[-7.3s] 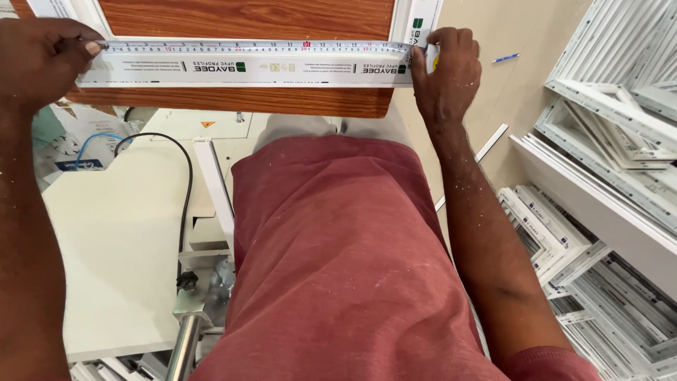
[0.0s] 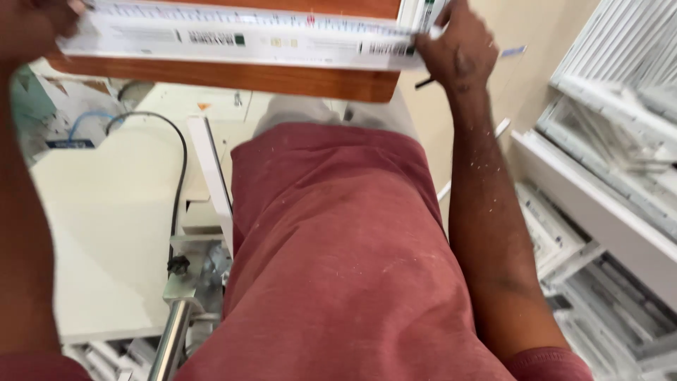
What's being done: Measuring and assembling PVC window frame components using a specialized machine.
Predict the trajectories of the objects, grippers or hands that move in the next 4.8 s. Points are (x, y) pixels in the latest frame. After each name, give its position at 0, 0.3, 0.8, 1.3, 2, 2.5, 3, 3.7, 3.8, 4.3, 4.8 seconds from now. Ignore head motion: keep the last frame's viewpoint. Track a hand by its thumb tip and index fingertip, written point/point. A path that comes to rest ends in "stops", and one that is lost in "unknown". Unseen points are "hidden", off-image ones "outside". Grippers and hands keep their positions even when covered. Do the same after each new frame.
tape measure: (264, 19) outside hidden (29, 90) outside hidden hidden hidden hidden hidden hidden
left hand: (59, 16)/(71, 12) outside (193, 95)/(181, 54) (261, 209)/(254, 194) outside outside outside (296, 309)/(301, 301) (292, 308)/(298, 300) (206, 290)/(198, 289) (202, 268)/(197, 261)
right hand: (421, 38)/(445, 24) (412, 21)/(434, 2) outside outside (180, 255)/(176, 245) (233, 325)/(232, 319) (252, 322)/(250, 318) (237, 275)/(243, 270) (231, 269)/(238, 266) (209, 255)/(210, 257) (200, 258)/(201, 255)

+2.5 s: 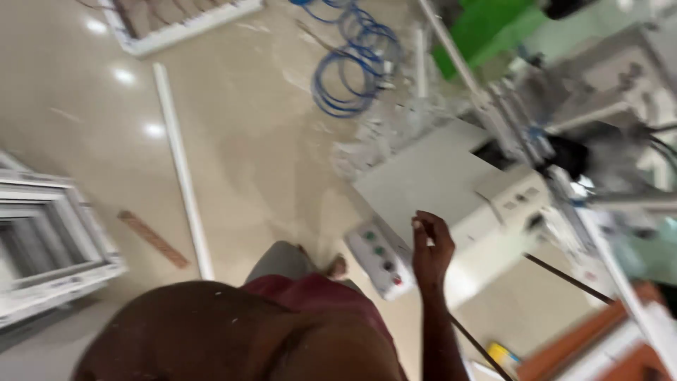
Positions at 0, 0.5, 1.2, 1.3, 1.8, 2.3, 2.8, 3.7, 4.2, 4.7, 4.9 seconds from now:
left hand: (345, 216)/(348, 187) outside (217, 88)/(217, 93) (206, 60)/(210, 70) outside outside outside outside outside outside outside
right hand: (419, 223)/(421, 216) (320, 117)/(323, 108) (345, 53)/(337, 57) (347, 29)/(336, 32) outside outside outside outside outside outside (403, 15)/(400, 7)

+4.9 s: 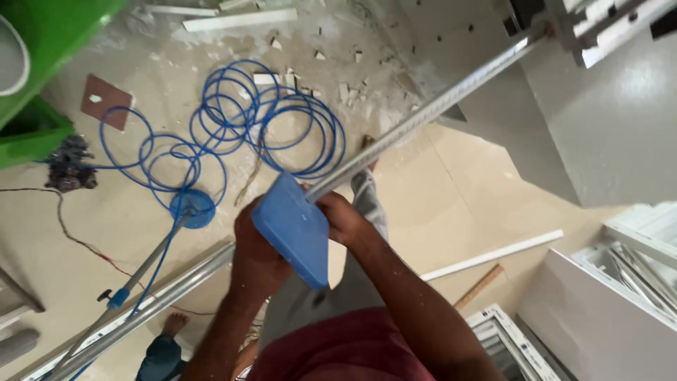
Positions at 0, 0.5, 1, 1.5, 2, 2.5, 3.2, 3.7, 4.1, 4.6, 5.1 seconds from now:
blue length stop plate: (292, 230) (330, 193) (340, 176) (357, 159) (360, 162) (359, 162) (362, 169) (364, 162) (365, 160) (360, 164) (360, 163)
left hand: (310, 241)/(301, 214) (340, 170)/(328, 137) (331, 164)/(324, 141) (356, 159)/(338, 124) (346, 154)/(336, 129) (345, 150)/(340, 131) (344, 160)/(339, 140) (349, 152)/(340, 124) (350, 154)/(341, 124) (347, 160)/(339, 133) (350, 156)/(341, 130)
right hand: (309, 187)/(296, 192) (336, 163)/(319, 167) (349, 149)/(324, 147) (357, 140)/(338, 132) (362, 139)/(341, 129) (360, 140)/(340, 131) (365, 137)/(341, 133) (364, 140)/(343, 133) (363, 140)/(344, 133) (361, 139)/(338, 134) (357, 131)/(339, 135)

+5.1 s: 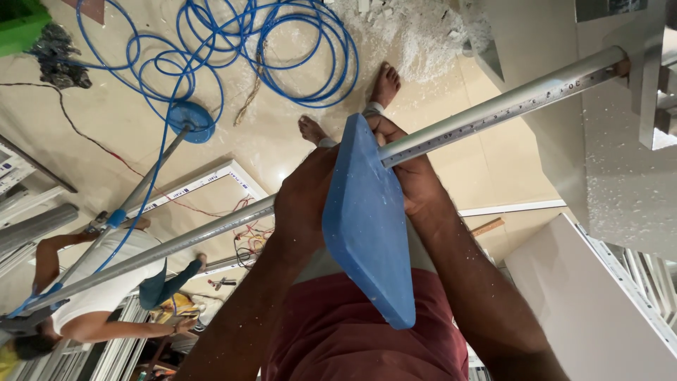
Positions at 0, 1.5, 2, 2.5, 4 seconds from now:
blue length stop plate: (368, 220) (360, 220) (358, 219) (359, 219) (330, 201)
left hand: (362, 185)/(357, 149) (350, 181)/(347, 159) (347, 183)/(343, 166) (351, 183)/(347, 166) (347, 196)/(345, 180)
right hand: (383, 137)/(362, 130) (380, 128)/(346, 128) (374, 151)/(353, 131) (383, 140)/(356, 129) (360, 149)/(340, 137)

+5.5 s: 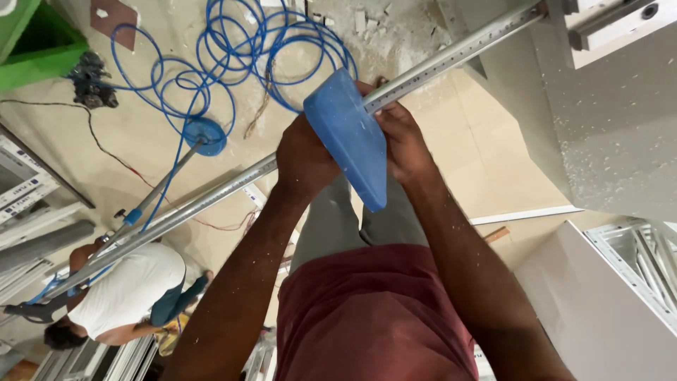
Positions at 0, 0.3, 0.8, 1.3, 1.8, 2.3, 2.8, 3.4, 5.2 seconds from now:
blue length stop plate: (348, 138) (352, 138) (358, 142) (360, 143) (363, 144) (360, 142) (355, 143) (359, 135) (323, 142)
left hand: (358, 143)/(347, 119) (360, 143)/(347, 115) (357, 139)/(348, 119) (360, 142)/(348, 121) (358, 139)/(348, 122) (361, 138)/(350, 115) (362, 140)/(350, 113) (362, 142)/(355, 117) (492, 242)/(491, 224)
right hand: (374, 109)/(356, 88) (367, 115)/(349, 89) (366, 126)/(352, 88) (367, 119)/(354, 102) (367, 122)/(357, 99) (359, 120)/(354, 93) (365, 114)/(347, 99) (375, 108)/(361, 91) (541, 276)/(545, 263)

